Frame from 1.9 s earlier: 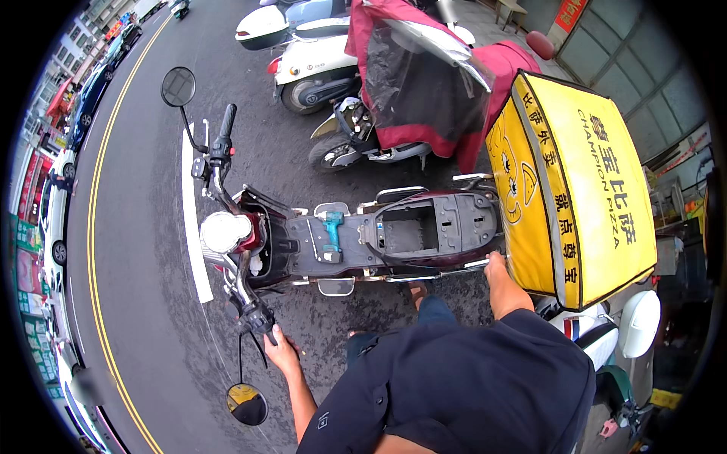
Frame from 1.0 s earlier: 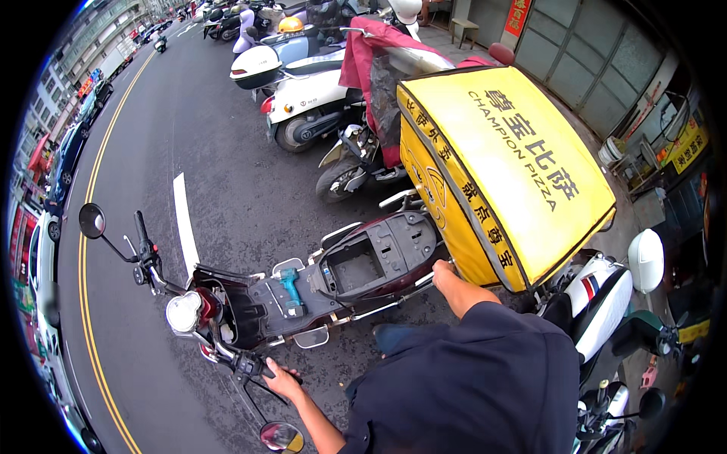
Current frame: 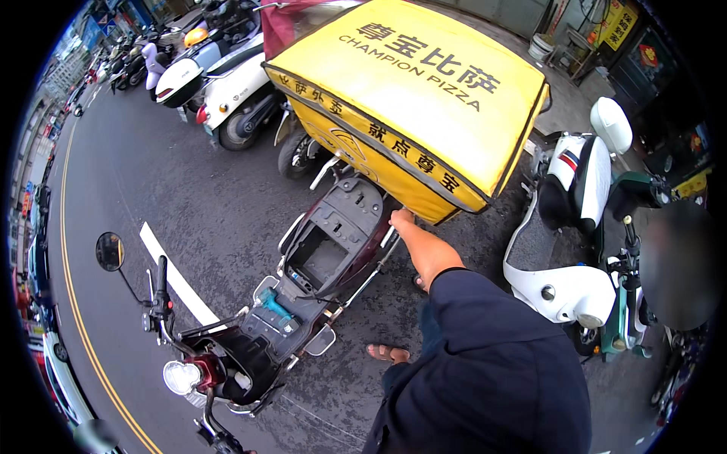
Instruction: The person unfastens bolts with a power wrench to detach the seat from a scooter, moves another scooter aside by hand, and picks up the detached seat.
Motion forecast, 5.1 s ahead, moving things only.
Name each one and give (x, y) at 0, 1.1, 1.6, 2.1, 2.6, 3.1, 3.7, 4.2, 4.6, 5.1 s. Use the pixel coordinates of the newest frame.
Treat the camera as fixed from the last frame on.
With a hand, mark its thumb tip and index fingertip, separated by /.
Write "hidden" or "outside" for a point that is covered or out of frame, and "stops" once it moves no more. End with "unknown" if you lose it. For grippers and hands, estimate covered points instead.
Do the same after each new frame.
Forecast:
maroon scooter with yellow delivery box: (316, 259) (290, 267) (271, 278) (288, 292) (310, 309) (308, 312) (287, 302) (273, 306) (287, 315) (286, 317)
left hand: (254, 451)/(250, 452) (264, 451)/outside (287, 436)/(291, 439) (291, 422)/(298, 429) (286, 423)/(293, 428) (287, 422)/(292, 426) (288, 424)/(292, 428) (299, 432)/(304, 437) (306, 436)/(311, 441) (308, 430)/(313, 437)
right hand: (392, 215)/(404, 211) (404, 214)/(408, 214) (411, 216)/(415, 213) (410, 216)/(412, 215) (407, 209)/(407, 210) (405, 210)/(405, 209) (409, 210)/(411, 211) (419, 213)/(419, 215) (429, 210)/(429, 211) (429, 209)/(429, 211)

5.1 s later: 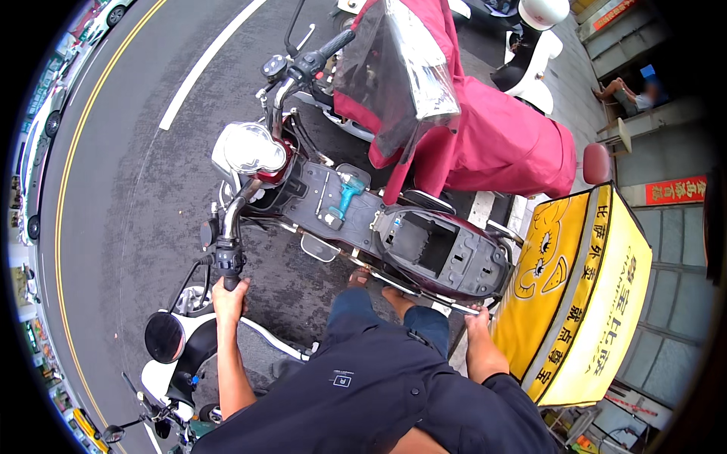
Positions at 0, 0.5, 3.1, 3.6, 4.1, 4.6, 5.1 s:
maroon scooter with yellow delivery box: (409, 238) (407, 239) (534, 253) stops
white scooter with white top case: (259, 358) (259, 358) (259, 358) (259, 358) (236, 416) (207, 390) (263, 408)
left hand: (246, 279)/(240, 288) (254, 280)/(245, 287) (277, 388)/(288, 385) (319, 418)/(321, 414) (329, 418)/(334, 415) (250, 435)/(254, 433) outside

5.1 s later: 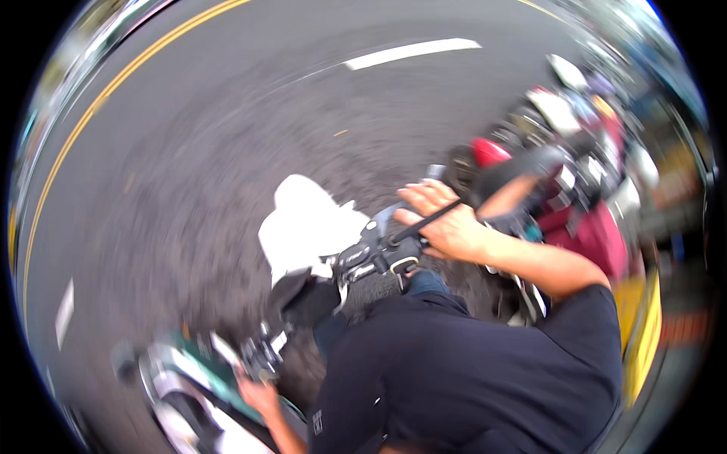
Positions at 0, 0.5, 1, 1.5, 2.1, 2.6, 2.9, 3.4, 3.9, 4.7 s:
white scooter with white top case: (358, 289) (303, 434) (367, 450) (388, 446) (390, 433) (375, 376) (363, 337) (402, 288) (358, 198) (304, 121)
left hand: (263, 372)/(239, 368) outside outside outside outside/(328, 453) (274, 331)/(277, 305) (275, 295)/(268, 268) (294, 205)/(283, 177) (257, 113)/(250, 93) (233, 50)/(228, 43)
right hand: (427, 246)/(402, 214) outside outside (467, 443)/(480, 438) (466, 426)/(484, 418) (486, 343)/(497, 330) (505, 241)/(507, 230) (456, 91)/(457, 89) (393, 17)/(400, 10) (411, 227)/(437, 233)

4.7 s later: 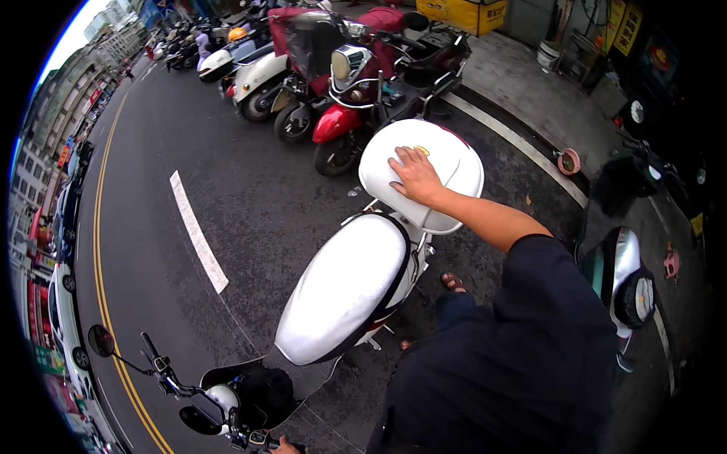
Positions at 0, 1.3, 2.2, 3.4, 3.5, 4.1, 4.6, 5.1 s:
white scooter with white top case: (312, 329) (425, 264) (513, 132) (524, 67) (525, 70) (529, 65) (525, 57) (509, 75)
left hand: (281, 432)/(275, 442) (325, 445)/(303, 441) (502, 255)/(489, 272) (529, 109)/(526, 118) (528, 111)/(525, 120) (531, 103)/(529, 112) (539, 103)/(537, 110) (537, 98)/(535, 105)
right hand: (395, 182)/(394, 160) (474, 140)/(473, 125) (517, 72)/(514, 61) (532, 42)/(529, 34) (531, 44)/(529, 36) (533, 40)/(530, 31) (536, 34)/(533, 27) (538, 69)/(537, 79)

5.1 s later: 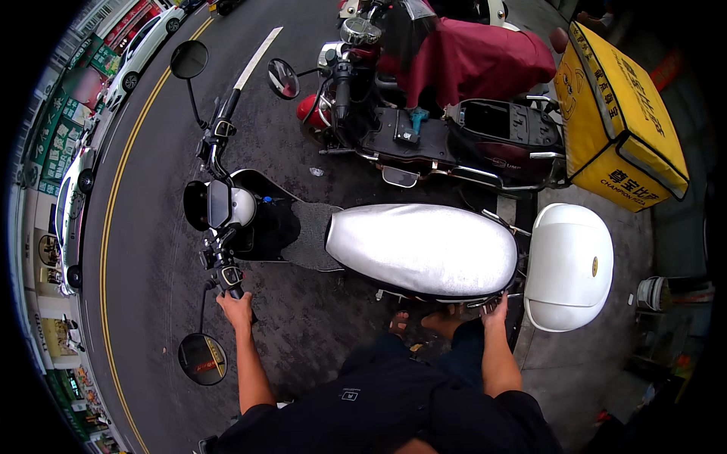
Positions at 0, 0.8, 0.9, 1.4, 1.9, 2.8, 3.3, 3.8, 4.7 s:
white scooter with white top case: (361, 238) (362, 249) (366, 251) (358, 249) (364, 249) (359, 247) (367, 260) (384, 275) (368, 293)
left hand: (247, 293)/(228, 290) (233, 301)/(219, 295) (236, 304)/(222, 298) (237, 296)/(222, 292) (243, 296)/(225, 291) (247, 294)/(230, 289) (264, 324)/(245, 321) (291, 349)/(270, 347) (277, 360)/(276, 355)
right hand: (507, 290)/(495, 293) (509, 292)/(500, 290) (513, 293)/(503, 290) (503, 287)/(495, 284) (506, 292)/(495, 292) (496, 287)/(486, 291) (497, 309)/(489, 310) (505, 326)/(501, 326) (398, 366)/(400, 371)

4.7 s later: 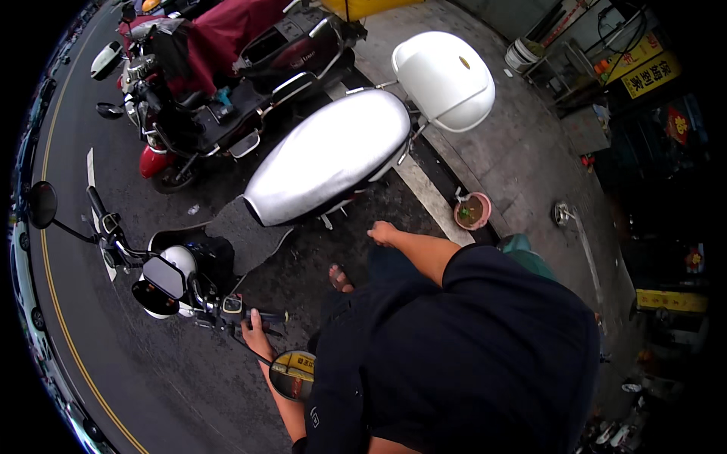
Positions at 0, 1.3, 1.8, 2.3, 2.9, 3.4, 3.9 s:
white scooter with white top case: (278, 199) (294, 217) stops
left hand: (255, 309)/(257, 312) (334, 397)/(333, 386) (404, 404)/(404, 397) (503, 417)/(504, 407) (476, 417)/(473, 412) outside/(454, 446) outside
right hand: (368, 234)/(376, 237) (413, 411)/(410, 413) (398, 437)/(396, 436) outside/(351, 452) outside outside outside

